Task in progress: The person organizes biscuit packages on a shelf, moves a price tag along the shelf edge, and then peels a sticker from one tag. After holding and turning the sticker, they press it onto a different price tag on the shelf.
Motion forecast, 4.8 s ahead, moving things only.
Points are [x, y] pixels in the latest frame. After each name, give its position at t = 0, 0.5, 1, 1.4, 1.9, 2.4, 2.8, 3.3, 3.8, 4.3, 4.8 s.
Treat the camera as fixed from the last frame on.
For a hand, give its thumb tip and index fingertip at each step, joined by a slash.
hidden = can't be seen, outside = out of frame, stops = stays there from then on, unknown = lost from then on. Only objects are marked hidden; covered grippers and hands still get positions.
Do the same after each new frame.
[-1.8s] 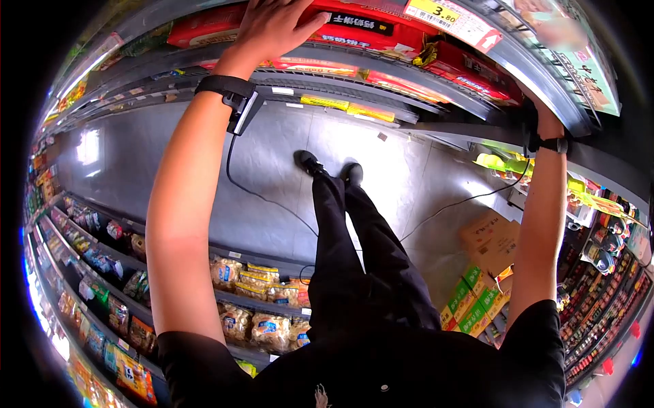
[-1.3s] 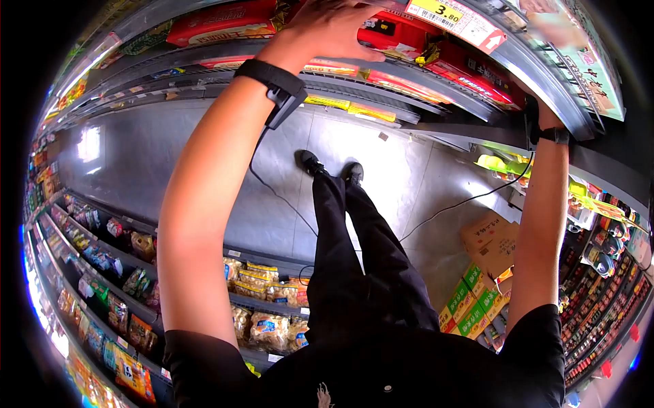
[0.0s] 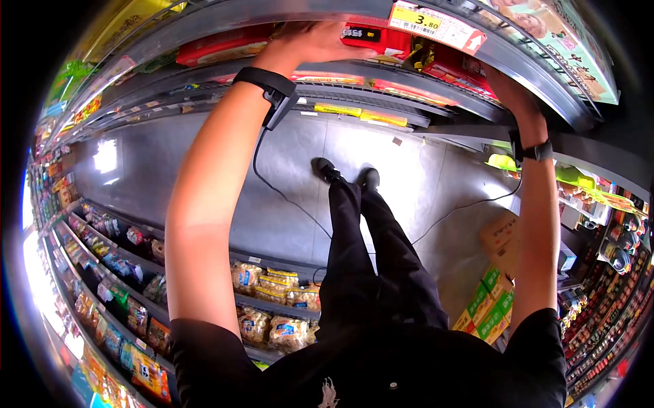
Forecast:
red and cream biscuit package: hidden hidden [218, 13] [218, 13] [218, 13] outside outside outside outside outside outside
left hand: [361, 46]/[361, 9] [374, 42]/[351, 21] [368, 38]/[347, 6] [330, 22]/[313, 6] [202, 53]/[192, 51] [208, 52]/[195, 51] [207, 51]/[195, 50] [209, 54]/[194, 49] [208, 53]/[198, 50] [211, 53]/[197, 48] [213, 52]/[201, 45]
right hand: [492, 58]/[495, 46] [504, 71]/[508, 67] [502, 61]/[517, 67] [504, 58]/[517, 57] [317, 30]/outside outside [223, 9]/outside [227, 18]/outside [249, 12]/outside outside outside

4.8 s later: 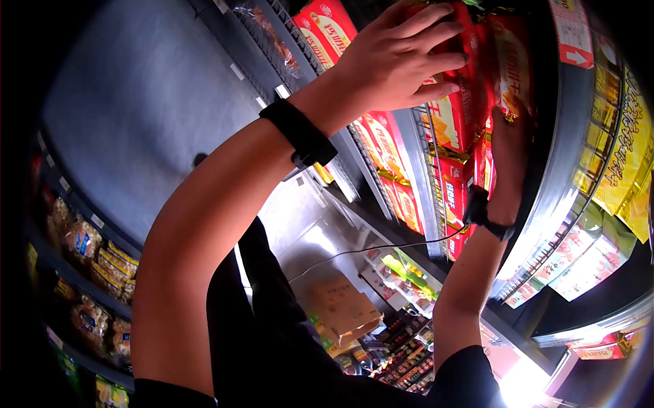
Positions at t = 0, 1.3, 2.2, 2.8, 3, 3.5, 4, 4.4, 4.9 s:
red biscuit package with black label: [497, 173] [497, 173] [483, 170] [485, 172] [486, 165] [487, 170] [484, 169] stops
left hand: [454, 90]/[458, 56] [462, 200]/[493, 171] [455, 188]/[484, 169] [452, 191]/[478, 165] [452, 190]/[476, 166] [455, 190]/[474, 170] [454, 191]/[478, 171] stops
right hand: [496, 105]/[513, 96] [491, 225]/[503, 217] [483, 192]/[496, 177] [487, 197]/[503, 183] [484, 195]/[499, 182] [483, 203]/[493, 185] [484, 199]/[494, 178] [490, 198]/[494, 175] [491, 192]/[494, 173]

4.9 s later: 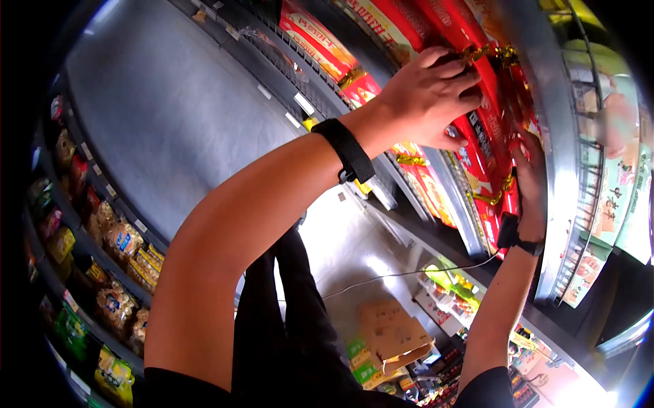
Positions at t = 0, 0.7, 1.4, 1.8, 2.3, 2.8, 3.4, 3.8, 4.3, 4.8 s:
red biscuit package with black label: [519, 97] [528, 108] [526, 99] [529, 99] [533, 107] [521, 106] [522, 100] hidden hidden hidden
left hand: [456, 136]/[477, 99] [458, 133]/[471, 101] [454, 134]/[470, 99] [455, 133]/[466, 101] [455, 134]/[471, 103] [455, 135]/[471, 103] [458, 142]/[479, 97] [461, 137]/[488, 100] [460, 138]/[493, 105] [477, 158]/[498, 117]
right hand: [515, 143]/[515, 123] [533, 163]/[548, 149] [517, 151]/[528, 131] [527, 153]/[528, 139] [526, 159]/[531, 147] [524, 164]/[528, 145] [523, 160]/[524, 152] [527, 184]/[535, 175] [526, 218]/[533, 213] [521, 237]/[528, 235]

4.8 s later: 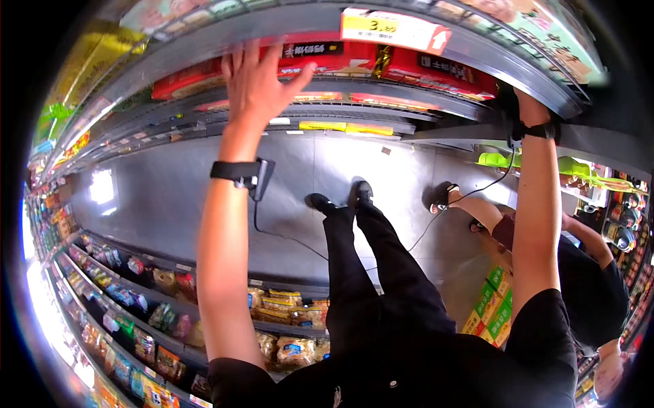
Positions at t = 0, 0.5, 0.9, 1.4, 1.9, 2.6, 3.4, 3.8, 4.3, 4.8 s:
left hand: [309, 65]/[281, 32] [415, 61]/[411, 16] [388, 70]/[382, 37] [372, 112]/[368, 67] [371, 116]/[366, 70] [321, 154]/[317, 133] [250, 201]/[247, 187] [271, 133]/[272, 90] [348, 55]/[346, 13] [358, 30]/[346, 20]
right hand: [515, 61]/[521, 53] [521, 69]/[525, 50] [472, 115]/[463, 82] [518, 116]/[513, 79] [499, 79]/[502, 50] [545, 178]/[532, 135] [425, 63]/[433, 18] [397, 46]/[394, 9] [400, 50]/[401, 13] [485, 92]/[506, 50]

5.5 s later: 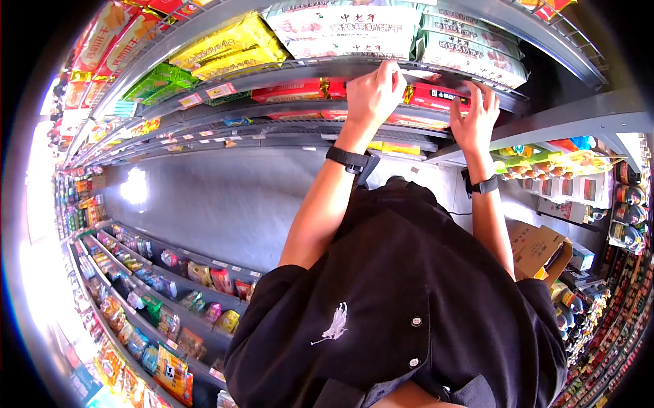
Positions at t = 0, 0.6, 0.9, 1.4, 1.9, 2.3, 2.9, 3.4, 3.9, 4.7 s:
yellow and white 3.80 price tag: [418, 74] [410, 91] [458, 92] [494, 106] [491, 105] [494, 104] [490, 104] [488, 113] [466, 109] [380, 103]
left hand: [398, 73]/[394, 72] [351, 90]/[344, 71] [355, 92]/[348, 69] [358, 95]/[352, 69] [375, 98]/[375, 71] [374, 97]/[375, 71] [436, 109]/[445, 91] [438, 108]/[447, 90] [435, 110]/[442, 92] [359, 98]/[363, 71]
right hand: [457, 99]/[465, 81] [409, 103]/[408, 95] [462, 105]/[470, 100] [498, 115]/[506, 112] [496, 111]/[503, 108] [501, 111]/[507, 109] [496, 111]/[504, 108] [497, 120]/[503, 116] [485, 115]/[487, 107] [393, 105]/[393, 97]

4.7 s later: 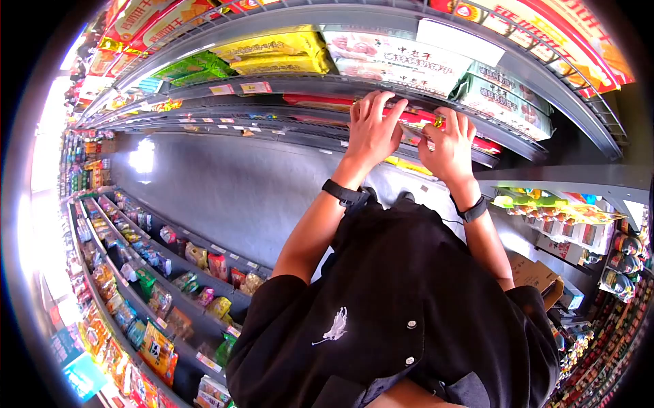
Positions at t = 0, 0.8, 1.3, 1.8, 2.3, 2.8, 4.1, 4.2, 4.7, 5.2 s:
yellow and white 3.80 price tag: [413, 133] [406, 109] [398, 114] [414, 111] [405, 107] stops
left hand: [395, 126]/[404, 102] [380, 118]/[385, 108] [383, 121]/[380, 105] [383, 123]/[382, 108] [382, 124]/[382, 110] [382, 122]/[382, 106] [385, 119]/[392, 103] [384, 121]/[393, 102] [334, 141]/[333, 133] [242, 142]/[242, 137]
right hand: [426, 140]/[428, 132] [422, 118]/[413, 127] [413, 121]/[407, 134] [429, 112]/[429, 104] [424, 109]/[423, 101] [426, 105]/[428, 101] [430, 110]/[435, 108] [431, 112]/[436, 109] [206, 324]/[210, 322] [106, 232]/[104, 228]

